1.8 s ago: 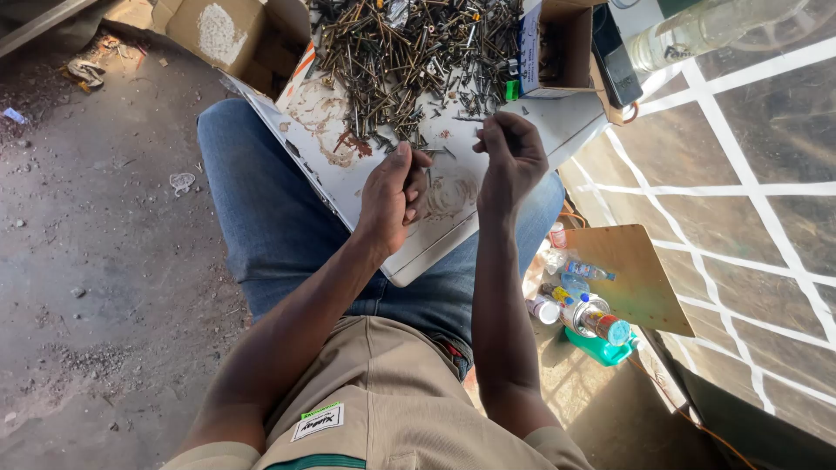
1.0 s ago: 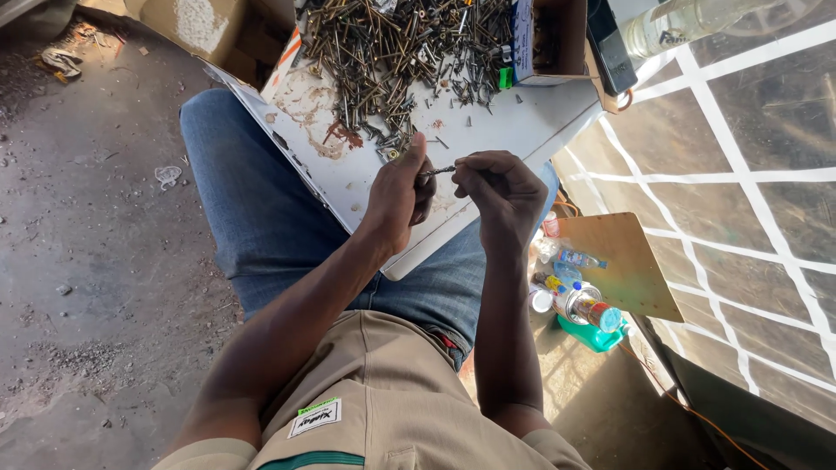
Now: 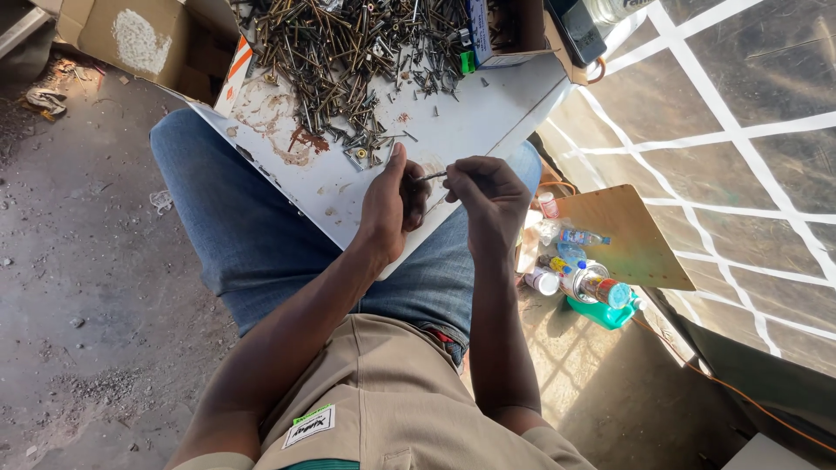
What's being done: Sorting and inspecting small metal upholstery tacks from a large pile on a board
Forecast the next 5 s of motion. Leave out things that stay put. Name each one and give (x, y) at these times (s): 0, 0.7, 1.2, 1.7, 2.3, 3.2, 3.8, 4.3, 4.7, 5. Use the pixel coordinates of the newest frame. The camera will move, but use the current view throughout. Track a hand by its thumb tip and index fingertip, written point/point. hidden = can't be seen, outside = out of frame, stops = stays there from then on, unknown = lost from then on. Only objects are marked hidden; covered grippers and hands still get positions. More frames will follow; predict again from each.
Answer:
thin metal drill bit: (432, 176) (470, 103) (420, 150) (411, 108) (424, 123) (425, 131) (448, 96) (418, 150) (436, 108) (415, 159)
left hand: (396, 145)/(423, 174) (398, 147)/(412, 178) (392, 138)/(402, 181) (383, 141)/(407, 173) (386, 141)/(400, 185) (389, 141)/(401, 186) (388, 147)/(413, 173) (389, 141)/(404, 180) (389, 146)/(413, 168) (383, 138)/(413, 163)
right hand: (450, 172)/(460, 169) (490, 104)/(497, 105) (439, 140)/(450, 136) (429, 100)/(440, 99) (442, 111)/(452, 109) (449, 119)/(456, 119) (469, 98)/(477, 98) (439, 144)/(449, 142) (458, 107)/(464, 108) (430, 155)/(439, 152)

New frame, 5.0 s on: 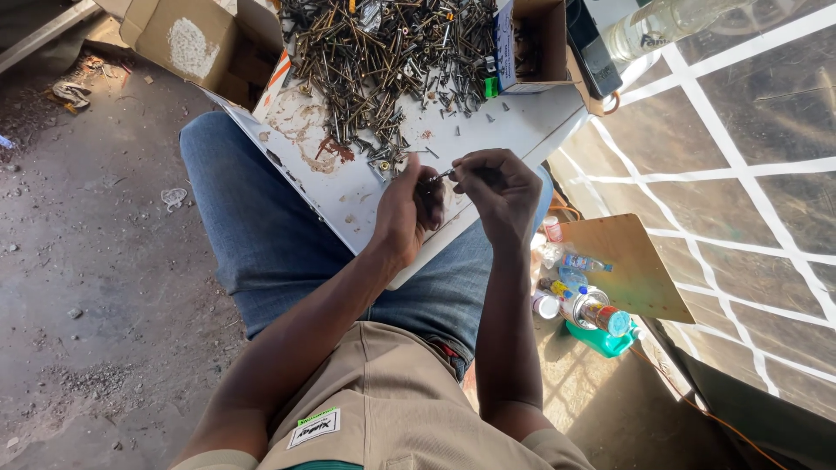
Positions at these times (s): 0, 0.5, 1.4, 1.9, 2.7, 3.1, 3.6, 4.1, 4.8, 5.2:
thin metal drill bit: (441, 175) (455, 118) (471, 117) (437, 177) (432, 174) (464, 96) (447, 147) (465, 105) (466, 101) (432, 178)
left hand: (410, 153)/(437, 178) (422, 159)/(429, 196) (418, 163)/(435, 192) (409, 158)/(426, 191) (407, 155)/(430, 179) (410, 156)/(422, 194) (400, 155)/(433, 175) (408, 155)/(418, 197) (407, 159)/(431, 185) (407, 154)/(427, 192)
right hand: (456, 172)/(464, 169) (475, 114)/(481, 115) (493, 119)/(499, 120) (447, 170)/(455, 172) (445, 168)/(455, 167) (482, 95)/(489, 97) (472, 140)/(481, 142) (486, 105)/(492, 108) (483, 100)/(489, 103) (440, 171)/(451, 173)

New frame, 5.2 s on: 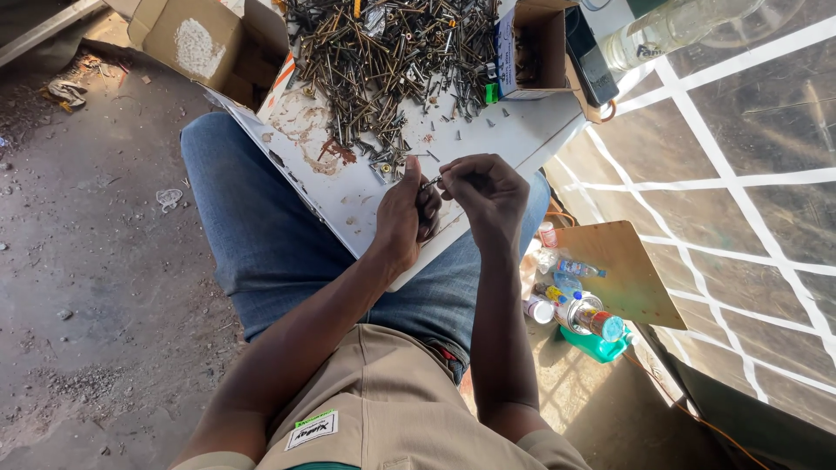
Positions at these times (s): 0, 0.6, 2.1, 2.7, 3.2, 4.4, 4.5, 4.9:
thin metal drill bit: (432, 181) (457, 115) (449, 127) (472, 96) (467, 111) (475, 103) (477, 107) (436, 178)
right hand: (441, 174)/(452, 177) (477, 112)/(485, 114) (472, 126)/(480, 130) (491, 99)/(496, 102) (484, 112)/(492, 115) (492, 108)/(497, 112) (494, 111)/(500, 115) (448, 176)/(458, 179)

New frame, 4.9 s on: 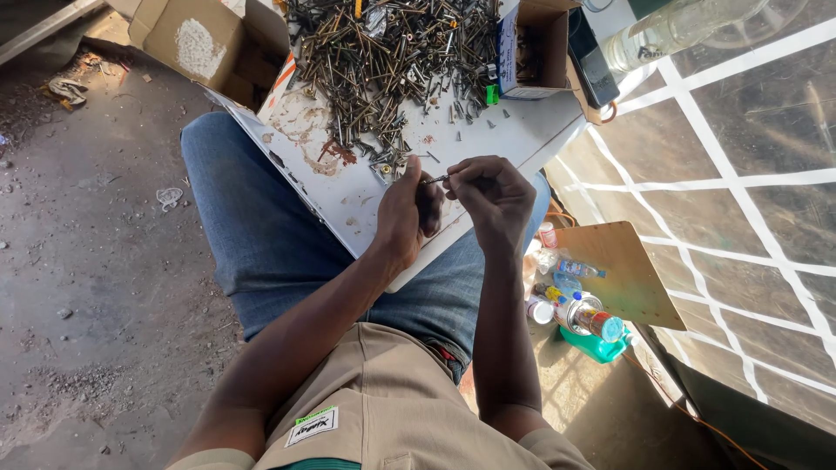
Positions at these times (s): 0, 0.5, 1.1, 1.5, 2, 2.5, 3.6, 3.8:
thin metal drill bit: (436, 180) (467, 111) (474, 108) (454, 139) (450, 160) (470, 113) (473, 91) (475, 105)
left hand: (413, 158)/(433, 190) (411, 162)/(421, 198) (414, 161)/(432, 191) (401, 158)/(434, 179) (422, 163)/(423, 198) (423, 176)/(438, 188) (417, 164)/(429, 192) (413, 162)/(432, 188)
right hand: (448, 178)/(458, 181) (488, 114)/(493, 117) (491, 109)/(496, 113) (478, 138)/(485, 143) (472, 155)/(481, 159) (488, 114)/(496, 118) (488, 98)/(494, 102) (492, 113)/(501, 118)

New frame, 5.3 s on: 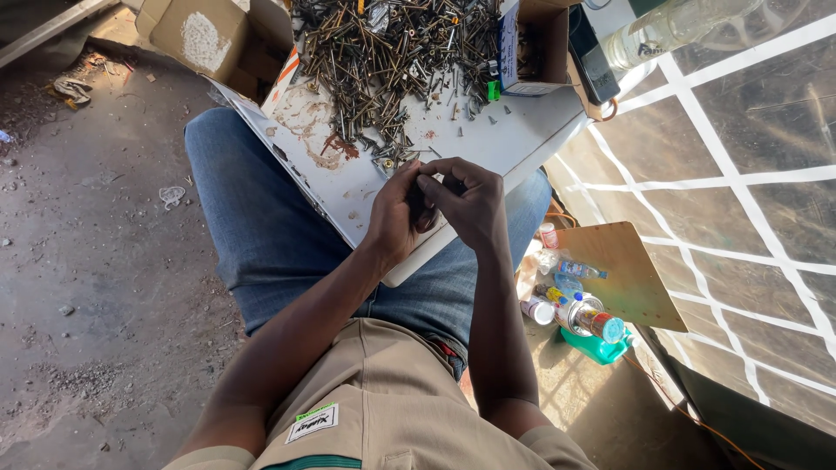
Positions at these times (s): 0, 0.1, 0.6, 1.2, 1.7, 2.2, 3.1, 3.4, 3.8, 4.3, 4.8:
thin metal drill bit: hidden hidden hidden hidden hidden hidden (378, 151) (379, 151) (378, 157) (364, 176) (375, 153)
handful of small dark tacks: (415, 200) (412, 199) (410, 188) (408, 190) (355, 203) hidden hidden (346, 191) (350, 193) stops
left hand: (415, 162)/(428, 179) (414, 162)/(428, 178) (405, 167)/(435, 157) (396, 164)/(424, 160) (353, 175)/(369, 160) (356, 184)/(367, 185) (326, 156)/(349, 161) (329, 153)/(356, 168) (335, 149)/(359, 183) (330, 150)/(368, 171) (330, 150)/(352, 181)
right hand: (414, 177)/(419, 171) (410, 185)/(413, 174) (421, 189)/(421, 181) (433, 177)/(426, 176) (432, 190)/(430, 181) (452, 146)/(438, 119) (392, 159)/(396, 146) (395, 158)/(396, 152) (390, 160)/(394, 155) (377, 183)/(383, 172) (389, 148)/(392, 143)

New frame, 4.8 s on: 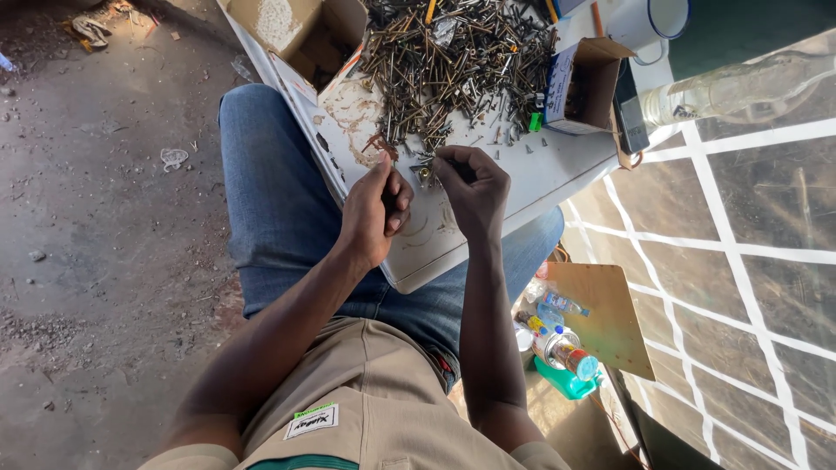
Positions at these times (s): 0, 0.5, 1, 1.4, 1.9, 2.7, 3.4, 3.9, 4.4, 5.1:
thin metal drill bit: (421, 163) (419, 168) (419, 147) (418, 155) (397, 181) (381, 181) (371, 212) (396, 186) (423, 183) (409, 194)
handful of small dark tacks: (394, 198) (393, 196) (366, 201) (342, 205) (343, 205) hidden hidden hidden hidden hidden
left hand: (381, 153)/(395, 186) (379, 150)/(405, 179) (381, 153)/(395, 197) (327, 157)/(347, 196) (327, 157)/(360, 186) (333, 162)/(356, 190) (342, 163)/(356, 204) (344, 161)/(366, 193) (353, 153)/(363, 194) (374, 158)/(383, 201)
right hand: (435, 161)/(439, 157) (430, 177)/(438, 173) (431, 151)/(433, 148) (428, 162)/(432, 161) (409, 186)/(414, 183) (393, 186)/(397, 180) (386, 216)/(390, 212) (408, 196)/(413, 195) (432, 191)/(435, 190) (420, 204)/(426, 201)

